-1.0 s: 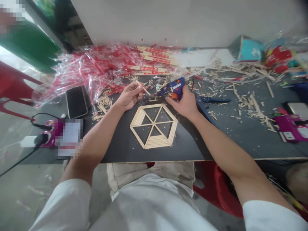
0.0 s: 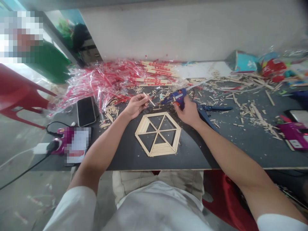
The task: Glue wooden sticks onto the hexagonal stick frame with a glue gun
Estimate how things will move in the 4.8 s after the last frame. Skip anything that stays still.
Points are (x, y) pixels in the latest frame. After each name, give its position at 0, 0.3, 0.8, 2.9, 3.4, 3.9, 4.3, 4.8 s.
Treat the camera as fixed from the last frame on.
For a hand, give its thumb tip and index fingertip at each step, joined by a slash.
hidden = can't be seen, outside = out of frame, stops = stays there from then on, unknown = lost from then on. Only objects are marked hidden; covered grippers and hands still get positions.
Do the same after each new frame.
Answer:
short wooden stick: (150, 99) (149, 100) (149, 100) (150, 100) (150, 101) (151, 102) (153, 107) (156, 103)
left hand: (152, 98)/(147, 99) (151, 99)/(147, 100) (150, 99)/(147, 100) (150, 99)/(146, 101) (152, 100)/(147, 101) (152, 101)/(147, 102) (154, 107)/(150, 106) (152, 108)/(149, 106)

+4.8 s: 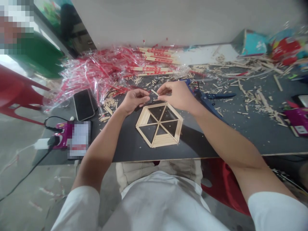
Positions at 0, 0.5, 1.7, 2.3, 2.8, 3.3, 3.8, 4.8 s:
short wooden stick: (155, 93) (154, 107) (153, 108) (153, 108) (153, 108) (152, 108) (151, 107) (157, 106)
right hand: (157, 99)/(157, 96) (156, 107)/(154, 110) (155, 106)/(154, 110) (154, 106)/(153, 110) (154, 106)/(154, 110) (154, 106)/(154, 109) (154, 105)/(152, 109) (171, 91)/(168, 94)

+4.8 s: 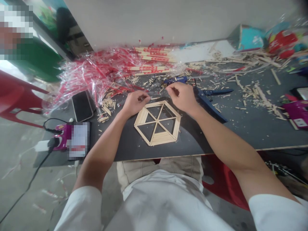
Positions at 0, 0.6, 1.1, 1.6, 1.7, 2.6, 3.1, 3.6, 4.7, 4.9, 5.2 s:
left hand: (149, 99)/(148, 100) (155, 108)/(153, 106) (152, 106)/(151, 106) (153, 105)/(151, 106) (152, 105)/(150, 106) (151, 105)/(152, 107) (153, 102)/(153, 104) (147, 104)/(146, 103) (144, 94)/(145, 102) (143, 94)/(142, 102) (143, 95)/(142, 101)
right hand: (168, 89)/(166, 92) (164, 98)/(163, 101) (165, 99)/(163, 102) (164, 100)/(162, 102) (165, 100)/(162, 102) (165, 100)/(162, 102) (164, 98)/(161, 101) (155, 107)/(153, 108) (158, 99)/(156, 102) (169, 90)/(167, 94) (166, 93)/(166, 97)

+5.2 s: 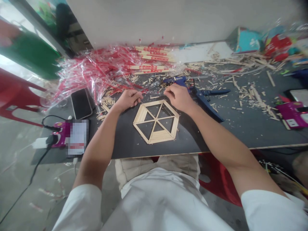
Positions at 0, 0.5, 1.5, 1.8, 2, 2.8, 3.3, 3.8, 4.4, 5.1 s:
blue glue gun: (180, 81) (179, 83) (185, 72) (189, 70) (182, 81) (187, 86) stops
red and clear chopstick wrapper: hidden hidden hidden hidden hidden (147, 69) (150, 61) (156, 53) (159, 81) (152, 88)
long wooden chopstick: hidden hidden hidden hidden hidden (149, 68) (155, 58) (171, 46) (160, 74) (154, 80)
long wooden chopstick: hidden hidden hidden hidden hidden (149, 70) (155, 59) (171, 47) (159, 74) (153, 80)
left hand: (142, 94)/(141, 100) (143, 98)/(143, 98) (144, 97)/(143, 92) (144, 98)/(146, 94) (144, 98)/(146, 96) (142, 96)/(145, 96) (144, 97)/(147, 97) (149, 103)/(152, 103) (145, 93)/(147, 94) (152, 97)/(151, 95)
right hand: (165, 93)/(165, 96) (176, 85)/(177, 81) (178, 85)/(187, 76) (180, 82)/(190, 68) (176, 86)/(188, 75) (158, 73)/(164, 72) (162, 57)/(163, 52) (184, 46)/(186, 35) (152, 66)/(166, 72) (148, 79)/(159, 79)

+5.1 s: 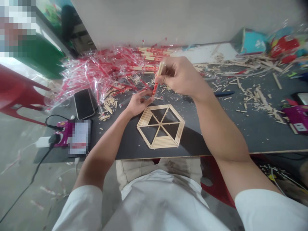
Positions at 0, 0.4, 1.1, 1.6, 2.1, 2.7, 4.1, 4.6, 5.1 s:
red and clear chopstick wrapper: (155, 89) (150, 92) (151, 89) (119, 67) (127, 70) stops
long wooden chopstick: (157, 81) (147, 82) (160, 76) (159, 78) (157, 80) (188, 55) (165, 91) (164, 103) (175, 107)
long wooden chopstick: (156, 81) (145, 81) (158, 76) (157, 77) (156, 79) (143, 83) (153, 94) (151, 97) (151, 96)
left hand: (155, 98)/(154, 95) (154, 98)/(150, 99) (150, 95)/(150, 98) (120, 84)/(123, 87) (147, 88)/(150, 89) (140, 90)/(143, 92) (150, 96)/(151, 97) (153, 99)/(150, 103) (150, 98)/(147, 104)
right hand: (152, 79)/(163, 80) (149, 93)/(154, 91) (160, 53)/(165, 74) unknown

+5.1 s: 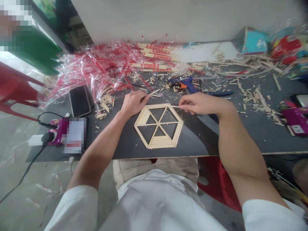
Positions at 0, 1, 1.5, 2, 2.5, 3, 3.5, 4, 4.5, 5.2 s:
long wooden chopstick: (173, 107) (175, 107) (175, 108) (175, 107) (167, 102) (165, 108) (164, 108) stops
long wooden chopstick: (150, 95) (150, 95) (150, 95) (150, 95) (150, 95) (150, 95) (150, 95) (150, 95) (133, 104) (133, 104)
left hand: (149, 96)/(145, 103) (149, 96)/(145, 102) (149, 96)/(145, 102) (149, 96)/(145, 102) (149, 96)/(146, 102) (149, 96)/(146, 102) (149, 96)/(146, 102) (151, 99)/(150, 102) (159, 109)/(159, 110) (158, 109)/(158, 110)
right hand: (180, 109)/(183, 110) (180, 109)/(184, 111) (180, 109)/(184, 111) (180, 109)/(183, 111) (168, 104)/(172, 105) (164, 110)/(168, 110) (161, 110)/(168, 109) (161, 110)/(167, 109) (163, 110)/(167, 108) (168, 108)/(168, 107)

